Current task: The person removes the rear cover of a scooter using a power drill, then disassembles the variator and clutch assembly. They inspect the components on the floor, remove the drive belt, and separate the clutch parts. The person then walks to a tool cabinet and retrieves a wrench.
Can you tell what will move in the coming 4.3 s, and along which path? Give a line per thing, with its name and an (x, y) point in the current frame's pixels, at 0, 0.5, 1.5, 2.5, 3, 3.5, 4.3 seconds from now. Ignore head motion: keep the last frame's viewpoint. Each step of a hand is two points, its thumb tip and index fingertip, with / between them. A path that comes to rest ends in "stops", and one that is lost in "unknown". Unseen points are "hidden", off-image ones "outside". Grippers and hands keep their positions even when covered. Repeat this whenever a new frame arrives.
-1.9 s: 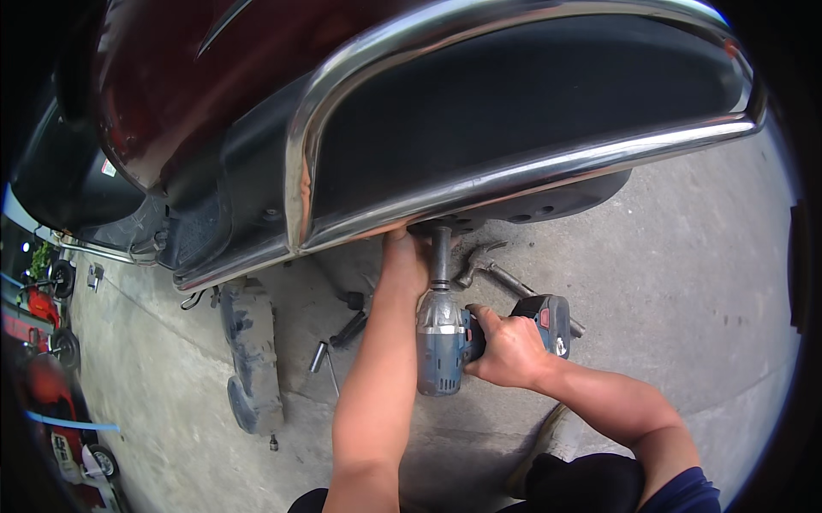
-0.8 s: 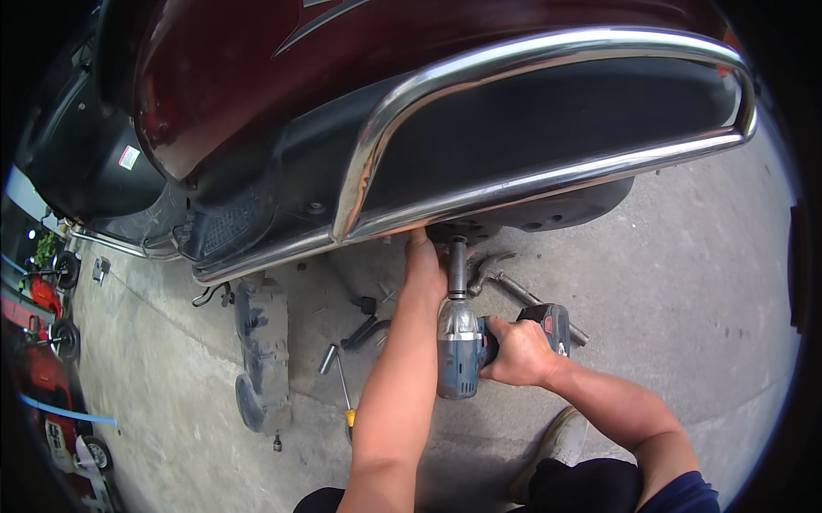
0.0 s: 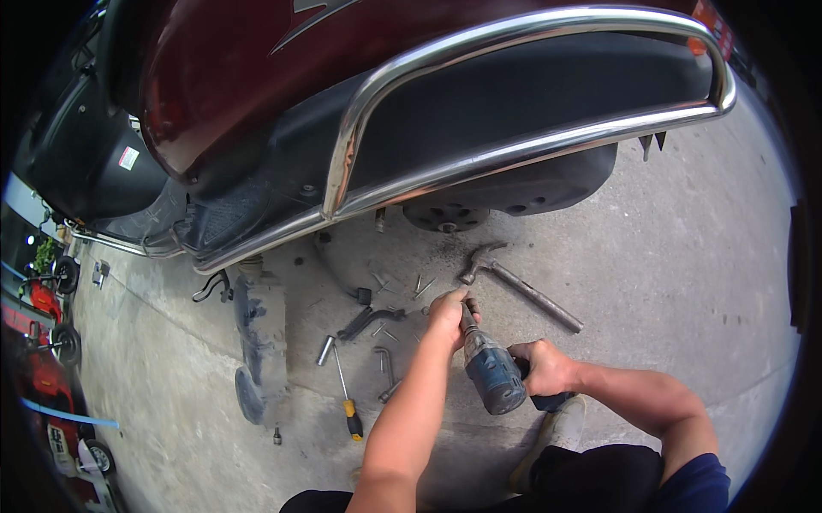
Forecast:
blue cordless impact wrench: (501, 374) (483, 391) (326, 293) (307, 290) (305, 296) (309, 296) (313, 302)
left hand: (465, 287)/(469, 294) (469, 333)/(478, 336) (300, 221)/(324, 225) (271, 223)/(314, 215) (275, 216)/(305, 206) (280, 216)/(302, 203) (286, 203)/(315, 194)
right hand: (511, 394)/(506, 363) (487, 413)/(495, 397) (346, 315)/(352, 275) (321, 305)/(332, 270) (324, 304)/(326, 272) (327, 302)/(330, 286) (334, 318)/(335, 285)

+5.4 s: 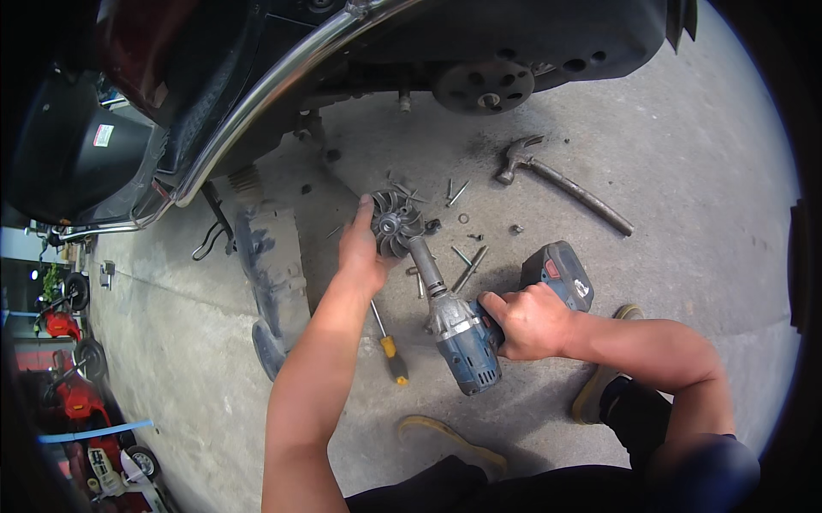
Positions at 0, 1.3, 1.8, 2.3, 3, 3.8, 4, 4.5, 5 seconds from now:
blue cordless impact wrench: (478, 328) (541, 316) stops
finned pulley plate: (394, 224) (407, 294) stops
clutch bell with holes: (484, 87) (484, 87) (484, 87) (484, 87) (484, 87) (479, 89) (481, 90) (490, 93) (518, 149)
black drive belt: hidden hidden hidden (376, 88) (365, 100) (411, 125) (332, 96) (362, 100) (422, 111)
left hand: (368, 199)/(377, 208) (397, 297)/(376, 287) (333, 99)/(326, 95) (321, 76)/(299, 68) (312, 98)/(288, 92) (381, 104)/(358, 86) (444, 99)/(424, 71) (459, 113)/(443, 61) (490, 181)/(478, 110)
right hand: (508, 343)/(492, 302) (485, 285)/(484, 256) (327, 113)/(335, 98) (479, 220)/(472, 192) (528, 98)/(545, 92) (496, 79)/(518, 66) (492, 77)/(504, 63) (488, 87)/(505, 70) (527, 158)/(538, 118)

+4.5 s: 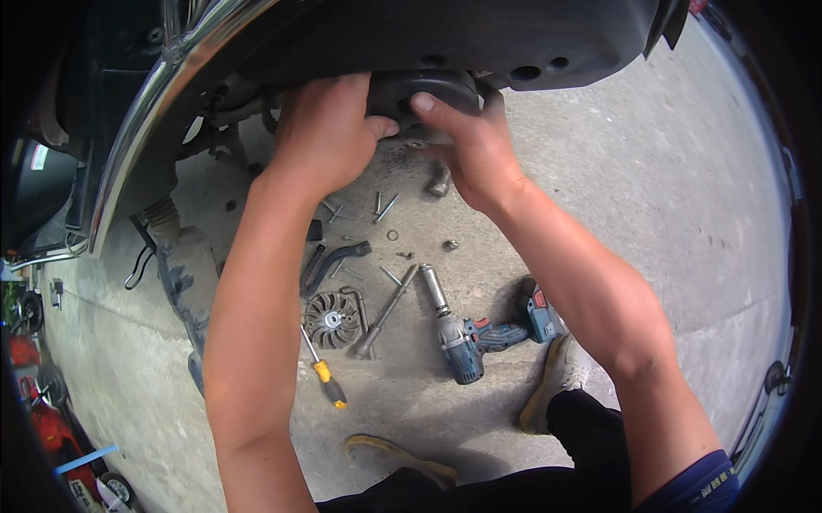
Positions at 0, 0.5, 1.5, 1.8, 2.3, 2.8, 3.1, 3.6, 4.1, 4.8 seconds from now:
clutch bell with holes: (417, 105) (445, 177) (303, 462) (299, 466) (297, 478) (317, 496) (329, 504) (315, 507) (302, 511) (325, 508)
clutch pulley assembly: hidden (440, 122) (279, 437) (279, 445) (294, 460) stops
black drive belt: (271, 118) (334, 131) (302, 466) (297, 471) (302, 464) stops
left hand: (383, 127)/(367, 65) (414, 209)/(398, 130) (301, 479)/(283, 459) (292, 477)/(280, 464) (289, 483)/(278, 480) (289, 507)/(298, 498) (295, 508)/(304, 505) (284, 512)/(290, 504) outside/(276, 505) outside/(310, 496)
right hand: (415, 98)/(440, 73) (456, 188)/(476, 130) (303, 467)/(314, 422) (304, 470)/(306, 436) (312, 481)/(300, 452) (329, 499)/(312, 478) (344, 506)/(336, 489) outside/(327, 502) outside outside/(338, 509)

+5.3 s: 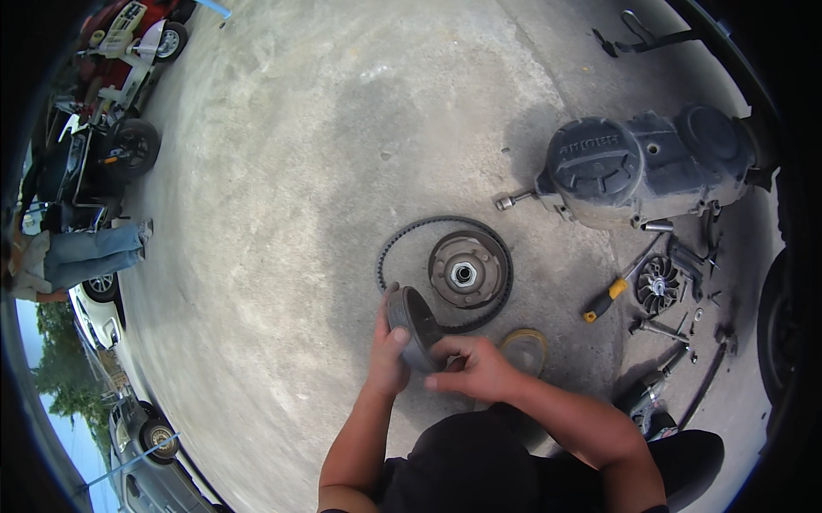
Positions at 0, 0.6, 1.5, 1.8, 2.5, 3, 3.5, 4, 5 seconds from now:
clutch bell with holes: (416, 331) (420, 336) (396, 330) (392, 329) (378, 339) (379, 339) (378, 334) (339, 296) (433, 275)
clutch pulley assembly: (466, 271) (466, 271) (461, 270) (458, 270) (439, 280) (437, 283) (464, 274) (464, 275) (471, 268)
left hand: (402, 331)/(396, 287) (422, 337)/(402, 292) (343, 318)/(385, 302) (344, 316)/(386, 300) (325, 332)/(364, 312) (327, 332)/(364, 312) (325, 327)/(366, 306) (349, 282)/(304, 271) (454, 304)/(405, 240)
right hand: (429, 385)/(431, 367) (445, 346)/(429, 336) (484, 297)/(495, 278) (493, 281)/(482, 284) (459, 295)/(456, 301) (460, 297)/(461, 309) (504, 277)/(491, 292) (499, 283)/(488, 298) (501, 278)/(499, 277)

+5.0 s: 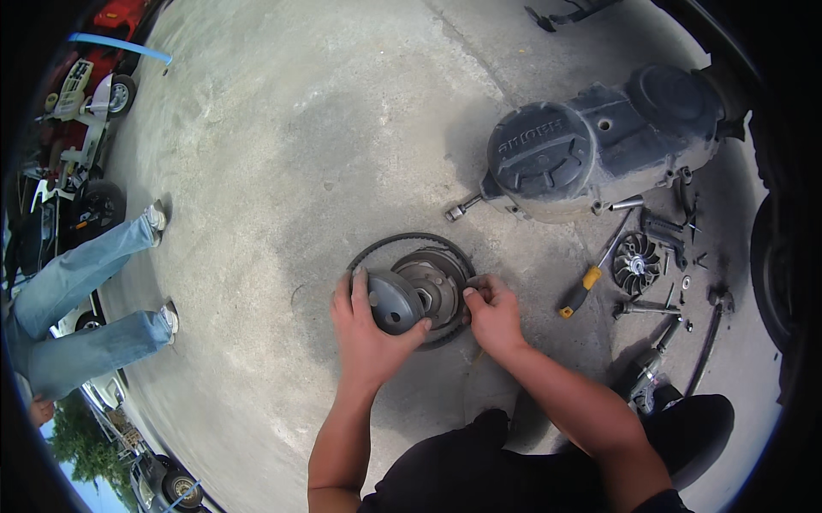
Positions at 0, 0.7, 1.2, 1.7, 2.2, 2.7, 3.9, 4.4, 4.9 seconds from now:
clutch bell with holes: (389, 304) (418, 284) (412, 294) stops
left hand: (420, 325)/(357, 272) (440, 297)/(409, 245) (748, 219)/(731, 194) unknown
right hand: (466, 289)/(464, 287) (696, 240)/(689, 237) (776, 238)/(766, 229) unknown

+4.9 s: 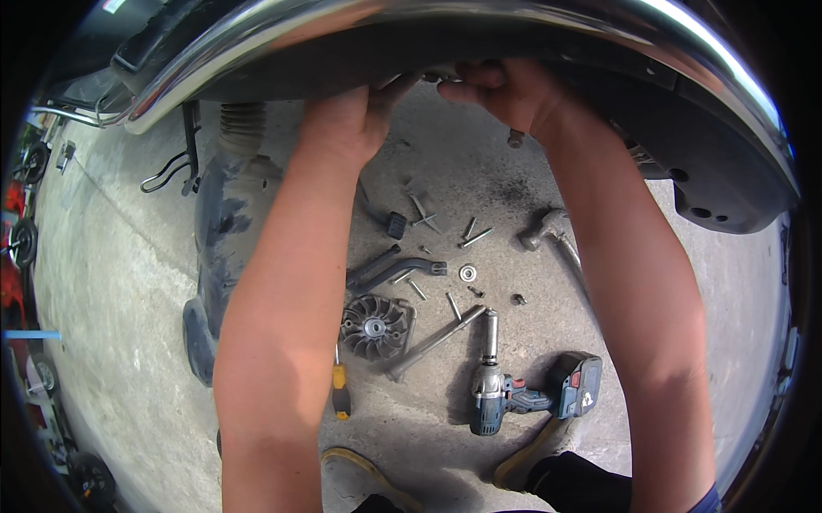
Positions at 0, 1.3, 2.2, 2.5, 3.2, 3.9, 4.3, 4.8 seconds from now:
round metal variator: (430, 73) (403, 95) (281, 424) (251, 453) (258, 449) (270, 430) stops
left hand: (377, 37)/(373, 24) (374, 62)/(375, 35) (298, 458)/(234, 372) (239, 504)/(206, 405) (241, 472)/(217, 411) (237, 426)/(242, 397) (236, 422)/(244, 390) (235, 420)/(247, 390)
right hand: (475, 23)/(472, 42) (407, 61)/(410, 51) (324, 454)/(294, 404) (305, 469)/(268, 433) (311, 469)/(259, 407) (298, 461)/(261, 399) (298, 456)/(264, 399) (300, 451)/(262, 407)

